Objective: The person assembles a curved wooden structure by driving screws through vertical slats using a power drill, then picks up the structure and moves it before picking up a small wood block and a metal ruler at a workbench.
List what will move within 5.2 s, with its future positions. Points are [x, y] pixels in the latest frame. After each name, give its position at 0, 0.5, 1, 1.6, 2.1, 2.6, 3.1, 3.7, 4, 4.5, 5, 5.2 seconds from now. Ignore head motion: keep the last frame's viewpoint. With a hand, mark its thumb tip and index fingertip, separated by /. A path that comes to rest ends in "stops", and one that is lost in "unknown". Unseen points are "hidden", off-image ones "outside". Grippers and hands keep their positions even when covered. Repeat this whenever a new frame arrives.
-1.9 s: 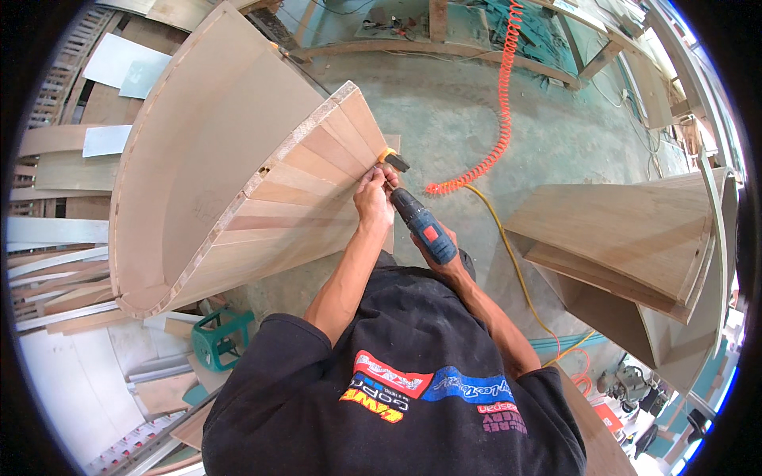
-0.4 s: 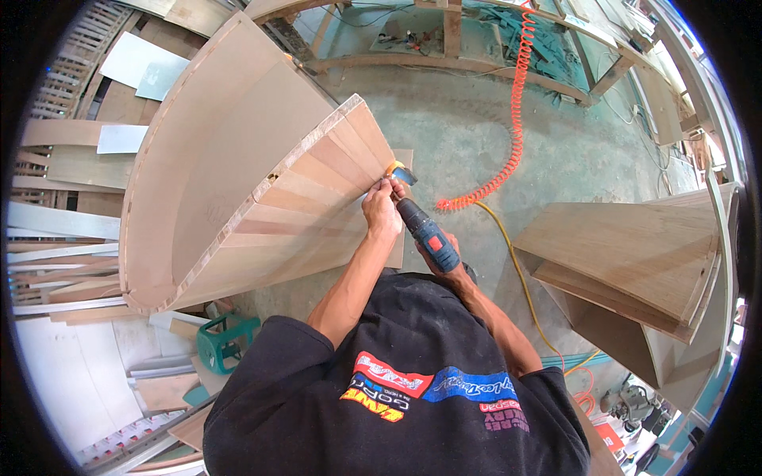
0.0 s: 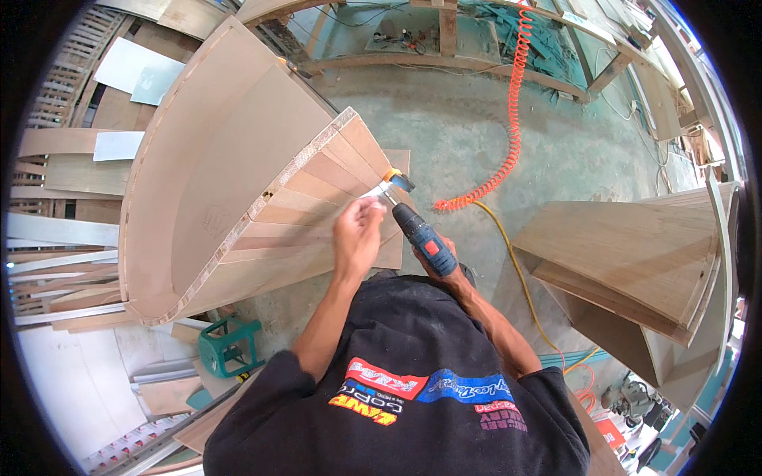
blue and black cordless drill: [425, 239] [423, 238] [418, 232] [474, 278] [533, 293] [518, 209] [518, 152] [512, 115] [502, 107] outside outside outside
left hand: [373, 203]/[374, 198] [344, 151]/[323, 142] [344, 152]/[326, 145] [341, 154]/[307, 166] [361, 179]/[325, 184] [378, 163]/[333, 191] [317, 166]/[319, 197] [258, 185]/[276, 200] [253, 273]/[269, 270] [264, 309]/[279, 320] [461, 260]/[458, 269] [430, 225]/[434, 259]
right hand: [417, 248]/[421, 242] [415, 246]/[418, 238] [418, 241]/[419, 228] [481, 290]/[482, 282] [522, 303]/[526, 303] [518, 223]/[525, 221] [516, 162]/[522, 160] [518, 128]/[524, 127] [506, 113]/[511, 111] outside outside outside

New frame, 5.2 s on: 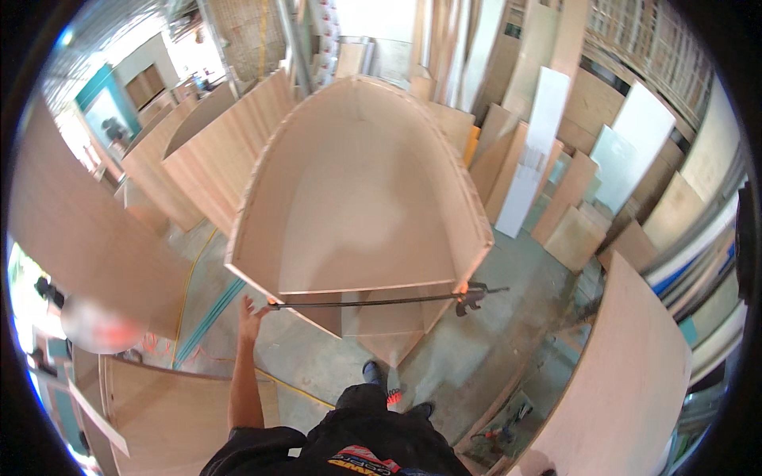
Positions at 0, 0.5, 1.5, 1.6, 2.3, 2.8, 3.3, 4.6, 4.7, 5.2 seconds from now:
long black and orange bar clamp: [379, 302] [380, 300] [377, 315] [379, 314] [383, 361] [368, 368] [361, 357] [407, 345] [406, 347] [410, 341]
left hand: [265, 305]/[251, 294] [302, 297]/[296, 293] [298, 300]/[284, 304] [299, 298]/[286, 303] [315, 355]/[309, 362] [318, 362]/[316, 362] [484, 364]/[488, 363] [493, 375]/[469, 393] [497, 379]/[473, 397] [506, 377]/[483, 395]
right hand: [549, 447]/[555, 452] [475, 295]/[486, 292] [473, 303]/[487, 288] [476, 304]/[491, 288] [457, 305]/[467, 286] [446, 310]/[451, 294] [446, 330]/[449, 317] [462, 386]/[463, 382] stops

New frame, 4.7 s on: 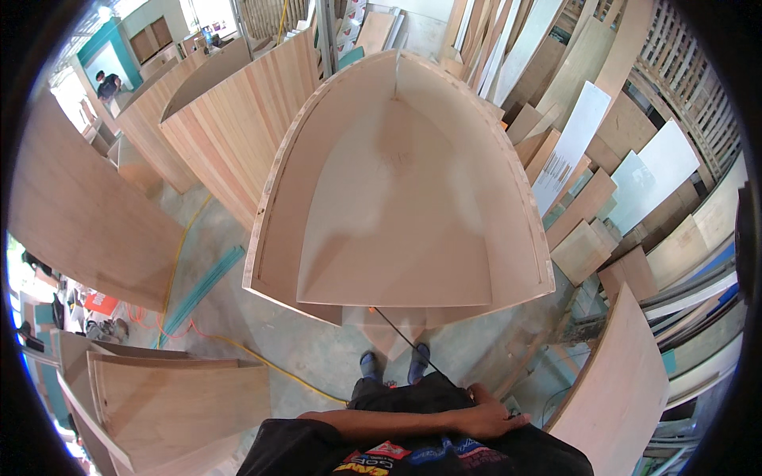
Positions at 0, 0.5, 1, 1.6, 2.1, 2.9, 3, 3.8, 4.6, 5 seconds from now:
curved boat-shaped wooden shelf unit: [399, 202] [399, 202] [399, 202] [399, 202] [399, 202] [399, 202] [399, 202] [399, 202] [385, 239] [380, 233]
long black and orange bar clamp: [417, 352] [420, 346] [423, 344] [412, 349] [410, 359] [418, 353] [419, 354] [429, 362] [461, 355] [474, 365]
left hand: [523, 415]/[496, 426] [529, 412]/[501, 421] [517, 385]/[503, 406] [378, 255]/[369, 234] [396, 265]/[400, 243] [407, 267]/[414, 247] [410, 267]/[416, 247] [404, 259]/[395, 236] [383, 289]/[367, 305] [371, 276]/[377, 295]
right hand: [469, 398]/[470, 394] [472, 393]/[472, 390] [477, 398]/[479, 396] [470, 407]/[471, 407] [463, 425]/[466, 425] [456, 433]/[458, 434] [457, 435]/[459, 436] [475, 434]/[477, 434] [523, 389]/[523, 388] [531, 387]/[531, 386]

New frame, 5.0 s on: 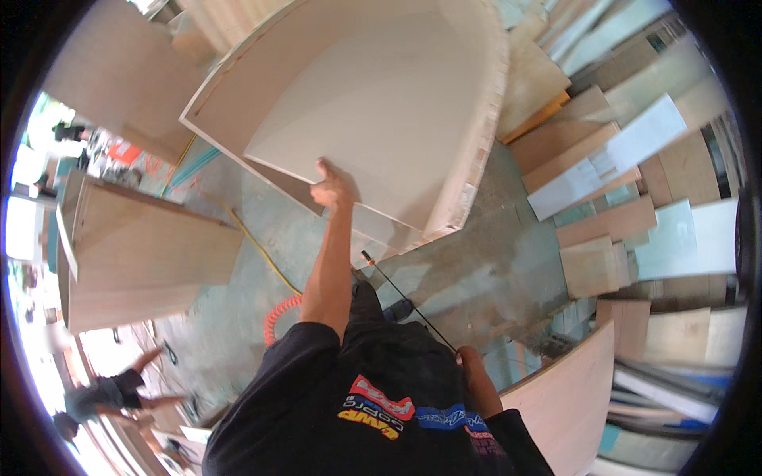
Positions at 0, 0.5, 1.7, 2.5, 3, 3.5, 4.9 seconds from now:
curved boat-shaped wooden shelf unit: [357, 125] [352, 105] [357, 94] [398, 71] [446, 60] [433, 50] [373, 25]
long black and orange bar clamp: [414, 307] [409, 303] [456, 298] [519, 242] [547, 207] [537, 159] outside
left hand: [321, 158]/[327, 183] [309, 155]/[318, 180] [309, 157]/[317, 179] [382, 55]/[374, 64] [472, 33]/[461, 32] [467, 32]/[462, 36] outside
right hand: [458, 363]/[460, 363] [445, 365]/[451, 363] [474, 336]/[482, 333] [554, 244]/[557, 240] [563, 220]/[566, 220] [571, 235]/[570, 235] outside

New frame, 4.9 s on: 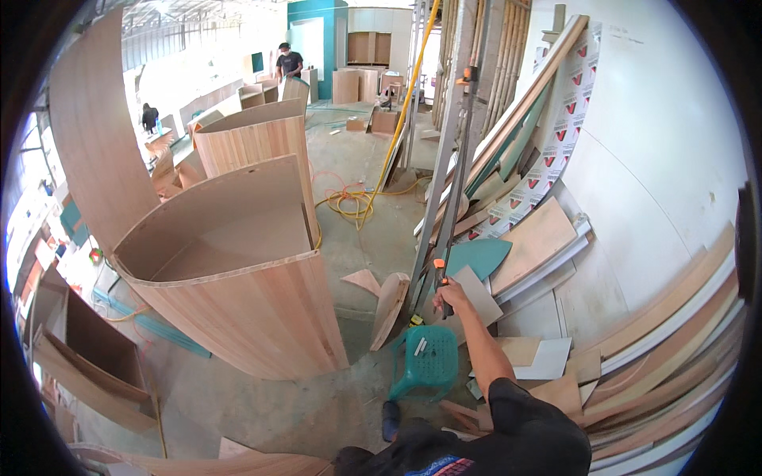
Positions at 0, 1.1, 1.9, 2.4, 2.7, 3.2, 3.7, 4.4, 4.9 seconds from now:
curved boat-shaped wooden shelf unit: [214, 465] [214, 465] outside outside outside outside outside outside outside
long black and orange bar clamp: [456, 190] [463, 170] [444, 208] [444, 208] [444, 208] hidden hidden hidden hidden
right hand: [437, 296]/[439, 282] [432, 260]/[447, 250] [417, 405]/[419, 406] [405, 357]/[405, 359] [378, 373]/[379, 374] [184, 432]/[177, 421] [102, 458]/[81, 417] [111, 452]/[99, 438] [109, 451]/[99, 438]

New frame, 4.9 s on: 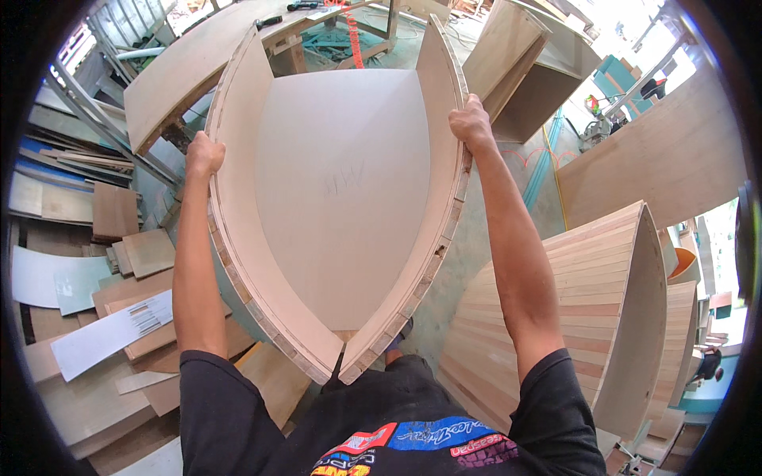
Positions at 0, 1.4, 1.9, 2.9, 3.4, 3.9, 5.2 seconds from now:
curved boat-shaped wooden shelf unit: [342, 202] [321, 187] [319, 178] [298, 171] [297, 175] [307, 170] [307, 170]
left hand: [218, 145]/[205, 139] [217, 147]/[206, 140] [214, 147]/[208, 139] [179, 170]/[168, 189] [186, 146]/[170, 160] outside [449, 57]/[439, 61]
right hand: [454, 113]/[468, 102] [446, 115]/[459, 104] [443, 116]/[459, 103] [447, 138]/[438, 134] [529, 167]/[525, 171] [520, 70]/[521, 74] [494, 105]/[496, 112]

